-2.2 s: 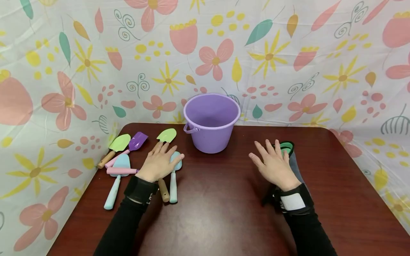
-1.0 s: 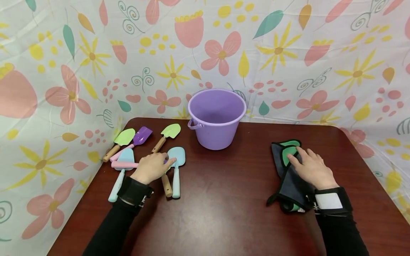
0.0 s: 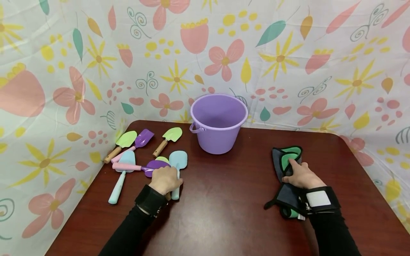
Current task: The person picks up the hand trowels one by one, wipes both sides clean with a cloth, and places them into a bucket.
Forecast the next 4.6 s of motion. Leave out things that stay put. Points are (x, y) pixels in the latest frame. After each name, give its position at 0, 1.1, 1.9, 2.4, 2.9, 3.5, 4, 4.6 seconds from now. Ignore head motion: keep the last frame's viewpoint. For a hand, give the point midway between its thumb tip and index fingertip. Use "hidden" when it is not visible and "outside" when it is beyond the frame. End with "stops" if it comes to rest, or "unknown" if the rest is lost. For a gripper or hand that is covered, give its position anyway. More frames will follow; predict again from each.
light blue trowel with rounded blade: (177, 173) (209, 168) (218, 151) (214, 152) (216, 153) (226, 154) (225, 152) (215, 155)
gray and green cloth: (290, 182) (291, 151) (259, 146) (242, 153) (239, 157) (253, 159) (260, 157) (239, 162)
left hand: (184, 181) (204, 174) (221, 157) (217, 157) (221, 158) (222, 161) (221, 158) (219, 160)
right hand: (292, 169) (307, 143) (269, 149) (241, 146) (244, 151) (261, 147) (268, 144) (243, 150)

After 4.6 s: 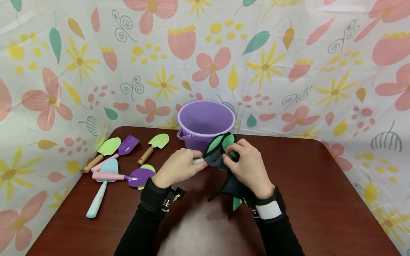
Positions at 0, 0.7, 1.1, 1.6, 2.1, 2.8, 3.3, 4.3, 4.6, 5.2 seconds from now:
light blue trowel with rounded blade: (203, 161) (205, 161) (212, 161) (218, 161) (218, 161) (212, 160) (212, 156) (224, 151) (225, 151) (228, 154)
gray and green cloth: (229, 166) (228, 168) (232, 168) (246, 163) (258, 159) (229, 169) (230, 167) (263, 145) (246, 154) (239, 159)
left hand: (207, 165) (210, 166) (210, 167) (212, 168) (213, 167) (216, 164) (215, 160) (220, 158) (221, 158) (223, 160)
right hand: (231, 155) (229, 160) (236, 156) (251, 149) (265, 144) (230, 158) (233, 153) (277, 131) (263, 133) unknown

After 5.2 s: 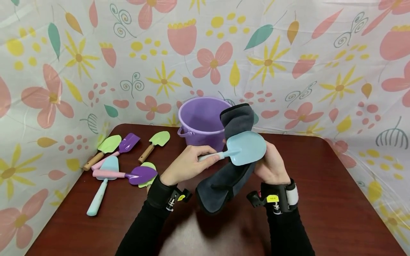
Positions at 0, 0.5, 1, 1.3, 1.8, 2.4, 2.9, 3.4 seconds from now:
light blue trowel with rounded blade: (230, 152) (229, 152) (227, 153) (224, 150) (218, 140) stops
gray and green cloth: (241, 158) (236, 163) (247, 156) (259, 149) (263, 153) (239, 171) (238, 172) (246, 166)
left hand: (225, 159) (224, 160) (222, 160) (220, 158) (213, 151) (216, 147) (215, 147) (213, 150)

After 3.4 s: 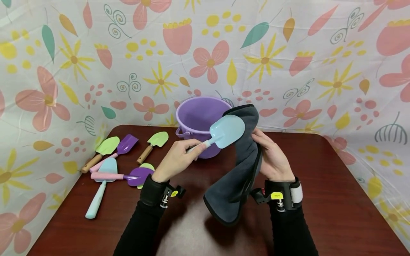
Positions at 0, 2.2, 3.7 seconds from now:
light blue trowel with rounded blade: (215, 138) (228, 153) (211, 134)
gray and green cloth: (243, 165) (238, 169) (270, 156)
left hand: (210, 150) (223, 160) (208, 144)
right hand: (257, 128) (260, 129) (287, 128)

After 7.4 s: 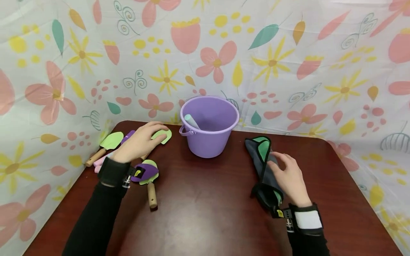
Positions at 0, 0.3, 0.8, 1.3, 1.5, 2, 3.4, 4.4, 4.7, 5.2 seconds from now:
gray and green cloth: (265, 171) (265, 171) (265, 171) (265, 171) (265, 171) (262, 171) (259, 148) (252, 155) (246, 157) (233, 156)
pointed purple trowel with pink handle: (134, 172) (134, 172) (134, 172) (134, 172) (121, 173) (123, 177) (165, 166) (216, 146) (214, 144) (204, 143)
left hand: (174, 133) (163, 143) (149, 158) (125, 168) (126, 171) (131, 174) (171, 169) (209, 155) (209, 155) (210, 151)
right hand: (276, 157) (282, 163) (284, 169) (284, 166) (284, 159) (268, 153) (279, 139) (272, 136) (264, 136) (241, 139)

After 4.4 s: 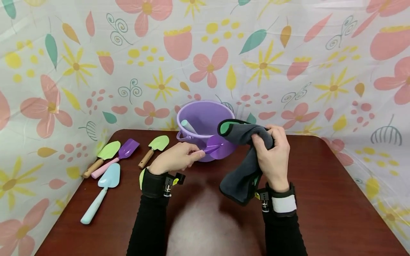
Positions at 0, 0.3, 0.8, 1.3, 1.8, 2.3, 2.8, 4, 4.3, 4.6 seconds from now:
gray and green cloth: (247, 157) (241, 159) (229, 159) (226, 158) (230, 157) (242, 155) (255, 153) (234, 155) (238, 153) (242, 153)
pointed purple trowel with pink handle: (208, 150) (206, 151) (202, 150) (206, 148) (208, 149) (207, 150) (210, 151) (214, 152) stops
left hand: (205, 159) (205, 159) (206, 155) (209, 154) (208, 157) (207, 158) (208, 159) (216, 159) stops
right hand: (266, 137) (258, 138) (236, 141) (223, 146) (232, 143) (246, 140) (262, 136) (234, 145) (240, 143) (245, 141)

